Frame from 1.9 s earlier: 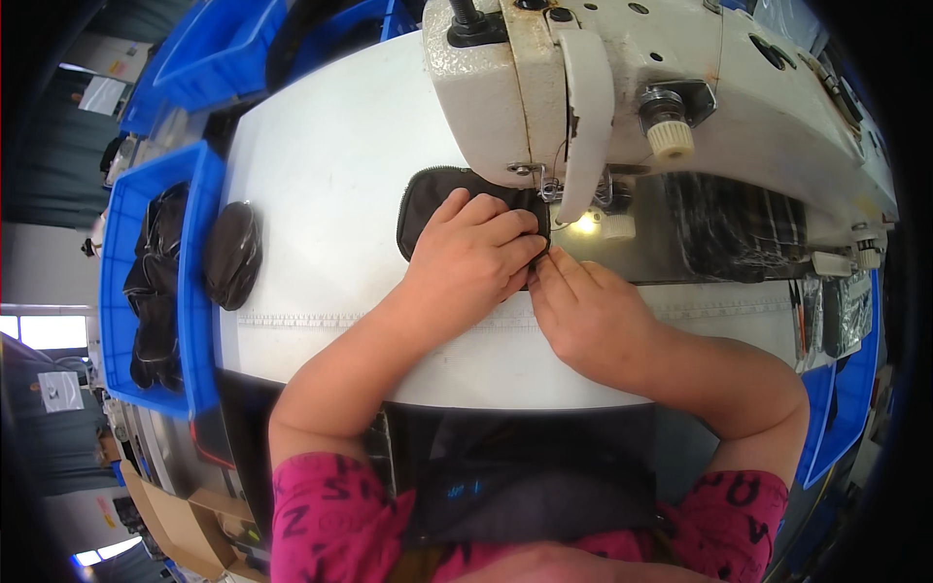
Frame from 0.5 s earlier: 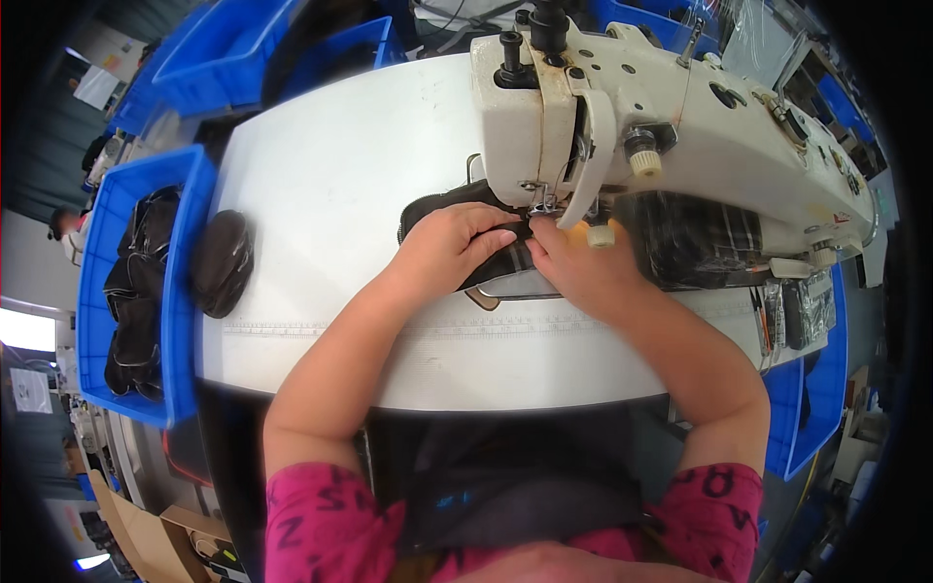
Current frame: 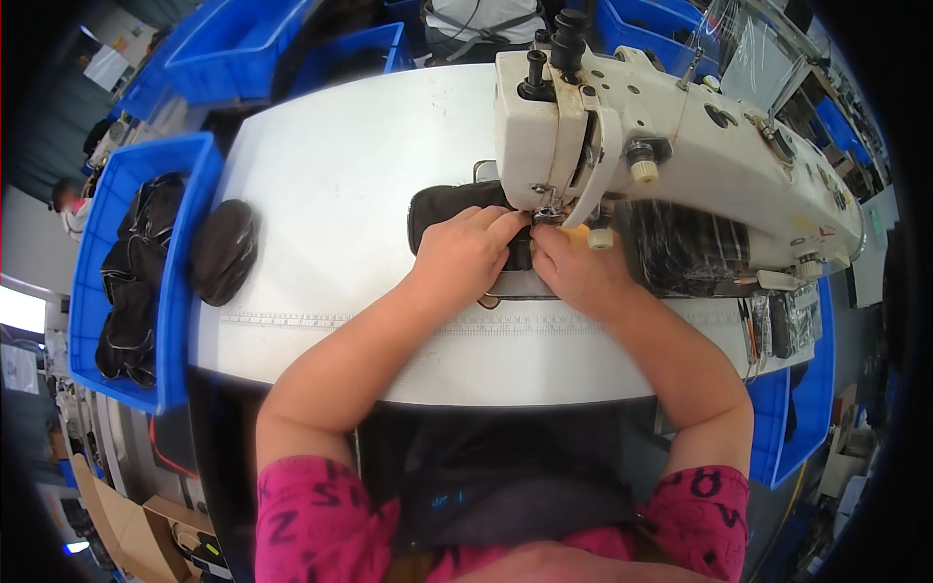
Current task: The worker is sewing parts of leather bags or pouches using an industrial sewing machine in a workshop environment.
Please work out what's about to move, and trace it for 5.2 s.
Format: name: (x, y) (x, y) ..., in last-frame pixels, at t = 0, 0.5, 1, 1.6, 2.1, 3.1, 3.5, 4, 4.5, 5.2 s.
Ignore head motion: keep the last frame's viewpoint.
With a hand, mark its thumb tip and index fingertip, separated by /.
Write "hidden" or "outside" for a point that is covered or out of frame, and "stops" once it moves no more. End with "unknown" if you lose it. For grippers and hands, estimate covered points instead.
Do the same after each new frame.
left hand: (499, 248)/(518, 222) (507, 249)/(515, 224) (517, 241)/(520, 223) (506, 246)/(514, 234) (503, 260)/(519, 248) (503, 250)/(511, 241) (504, 252)/(513, 240) (508, 245)/(518, 232) (506, 240)/(518, 231) (504, 238)/(512, 230)
right hand: (539, 247)/(542, 244) (535, 249)/(542, 243) (538, 246)/(538, 239) (542, 279)/(533, 264) (543, 305)/(535, 283) (549, 294)/(538, 272) (546, 292)/(529, 259) (549, 280)/(532, 250) (548, 285)/(516, 254) (541, 282)/(514, 258)

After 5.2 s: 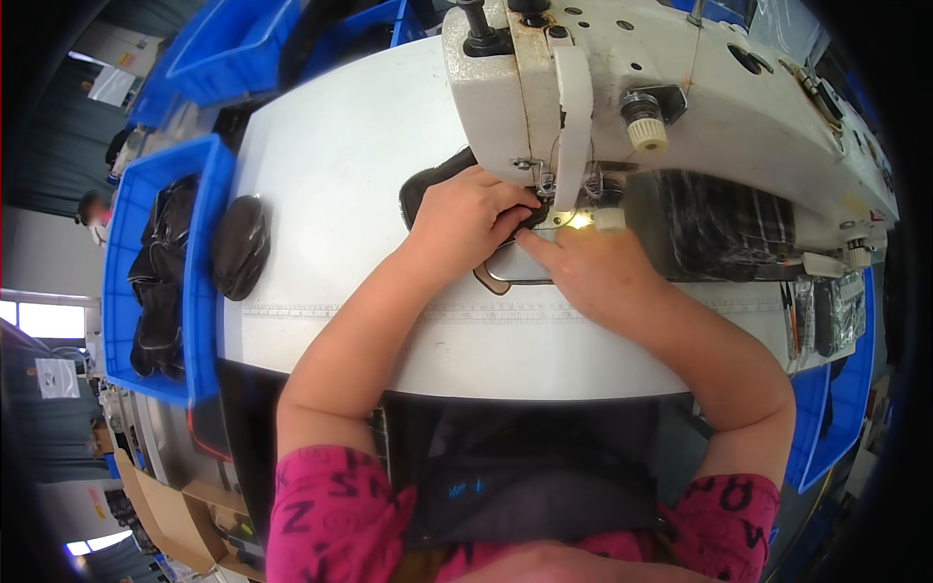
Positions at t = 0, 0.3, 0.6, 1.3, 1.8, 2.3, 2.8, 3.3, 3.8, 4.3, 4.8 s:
black leather zippered pouch: (468, 201) (469, 202) (464, 201) (488, 229) (474, 227) (471, 228) (471, 226) (474, 233) (480, 241) (488, 246) (485, 249)
left hand: (518, 214)/(526, 205) (521, 214)/(527, 207) (522, 211)/(527, 203) (506, 289)/(526, 228) (493, 245)/(510, 215) (505, 254)/(533, 220) (510, 249)/(523, 228) (524, 226)/(539, 207) (524, 228)/(535, 207) (516, 202)/(511, 190) (520, 210)/(511, 187)
right hand: (562, 262)/(531, 235) (563, 264)/(529, 233) (564, 262)/(530, 230) (570, 272)/(547, 245) (564, 273)/(533, 239) (562, 273)/(538, 250) (556, 276)/(540, 251) (557, 286)/(543, 252) (566, 285)/(547, 254) stops

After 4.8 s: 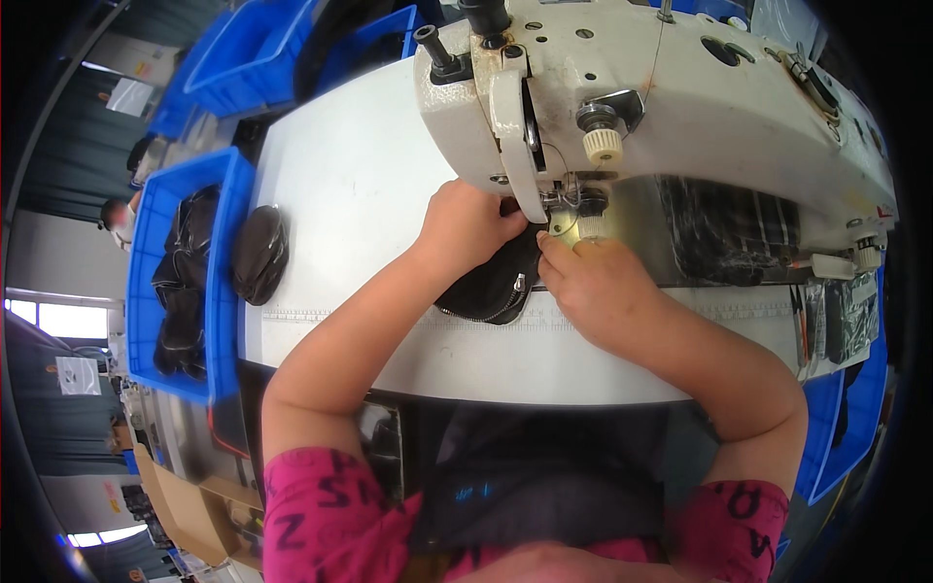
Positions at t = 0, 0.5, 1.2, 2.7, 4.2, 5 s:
left hand: (523, 217)/(515, 195) (522, 207)/(518, 187) (507, 215)/(509, 199) (511, 242)/(539, 225) (507, 280)/(539, 250) (514, 298)/(547, 259)
right hand: (566, 289)/(552, 265) (564, 288)/(550, 263) (563, 289)/(555, 273) (569, 292)/(553, 262) (562, 315)/(558, 292) (563, 328)/(557, 302)

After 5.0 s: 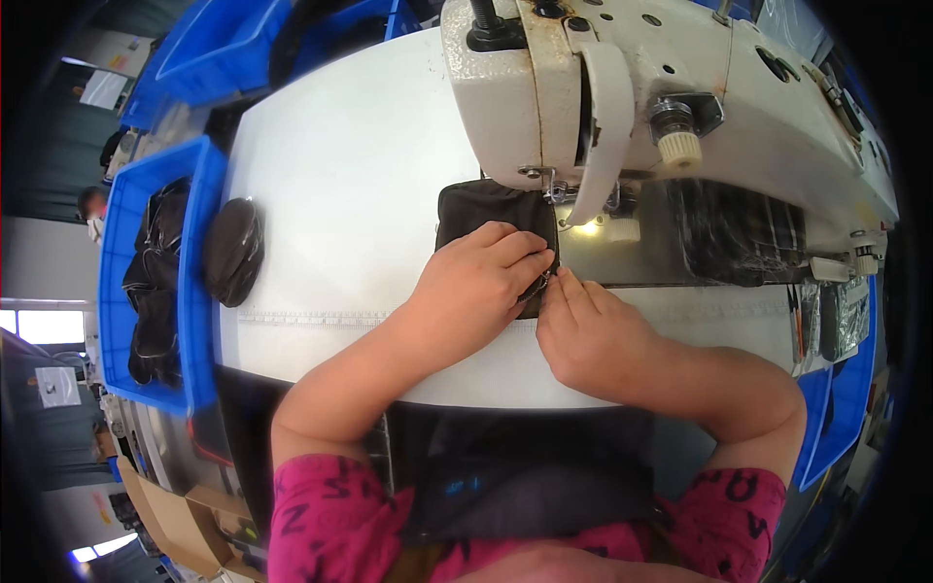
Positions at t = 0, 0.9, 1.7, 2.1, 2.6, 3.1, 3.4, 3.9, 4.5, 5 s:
black leather zippered pouch: (497, 242) (493, 218) (488, 219) (487, 217) (487, 213) (484, 196) (483, 195) (484, 195) (481, 195) (476, 194)
left hand: (511, 296)/(549, 255) (510, 230)/(519, 211) (511, 260)/(535, 233) (517, 265)/(540, 240) (517, 275)/(542, 249) (524, 239)/(538, 220) (521, 239)/(536, 221) (517, 245)/(537, 225) (516, 250)/(535, 229) (511, 256)/(540, 222)
right hand: (564, 327)/(558, 299) (558, 296)/(548, 265) (564, 289)/(550, 261) (562, 294)/(552, 273) (568, 298)/(549, 271) (571, 269)/(551, 241) (569, 273)/(545, 246) stops

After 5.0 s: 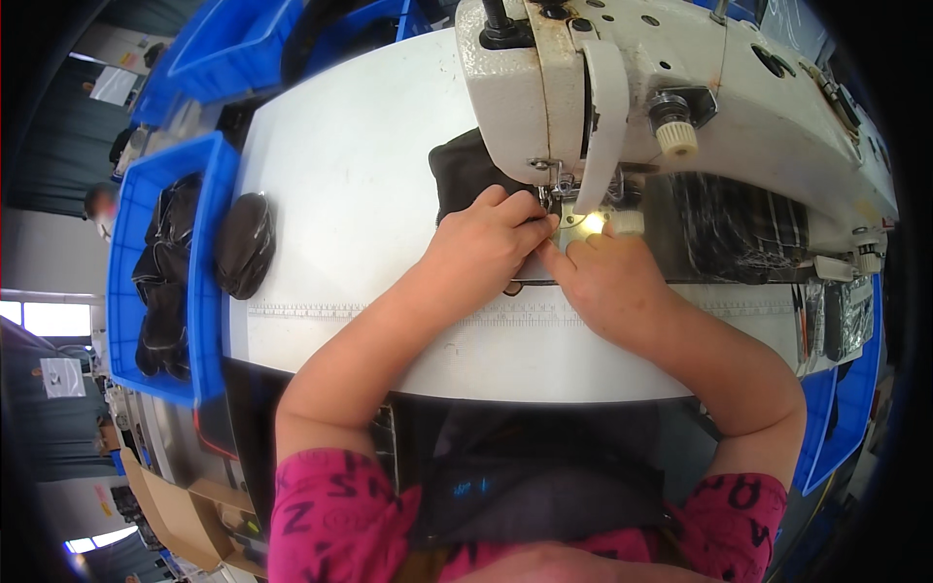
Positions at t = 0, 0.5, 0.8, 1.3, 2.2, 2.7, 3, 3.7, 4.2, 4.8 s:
black leather zippered pouch: (488, 191) (483, 193) (481, 191) (475, 206) (481, 227) (486, 228) stops
left hand: (522, 253)/(551, 220) (528, 248)/(549, 217) (528, 247)/(548, 219) (538, 243)/(553, 212) (536, 260)/(550, 225) (520, 240)/(543, 209) (495, 239)/(528, 207) (518, 280)/(526, 248) (512, 248)/(516, 229) (525, 259)/(540, 247)
right hand: (573, 274)/(556, 250) (576, 274)/(557, 243) (574, 271)/(557, 244) (579, 265)/(560, 233) (587, 252)/(572, 240) (576, 276)/(558, 248) (563, 291)/(540, 260) (562, 292)/(551, 270) (561, 291)/(545, 263) (564, 301)/(552, 268)

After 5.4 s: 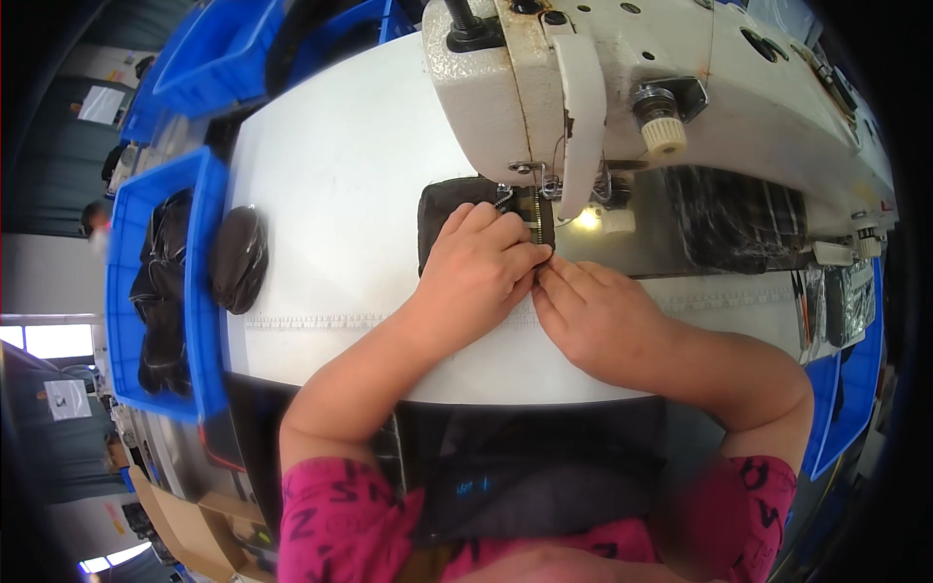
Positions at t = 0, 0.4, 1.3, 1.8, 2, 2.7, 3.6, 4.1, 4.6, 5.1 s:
left hand: (528, 269)/(542, 251) (528, 272)/(547, 251) (529, 246)/(538, 231) (533, 249)/(543, 231) (528, 255)/(540, 236) (527, 249)/(541, 219) (527, 250)/(542, 219) (531, 243)/(539, 208) (518, 220)/(519, 211) (520, 201)/(519, 196)
right hand: (562, 318)/(550, 287) (570, 318)/(557, 286) (565, 295)/(548, 257) (566, 299)/(548, 264) (565, 299)/(547, 263) (565, 279)/(551, 252) (567, 278)/(555, 250) (570, 272)/(559, 246) (574, 255)/(565, 244) (551, 255)/(540, 235)

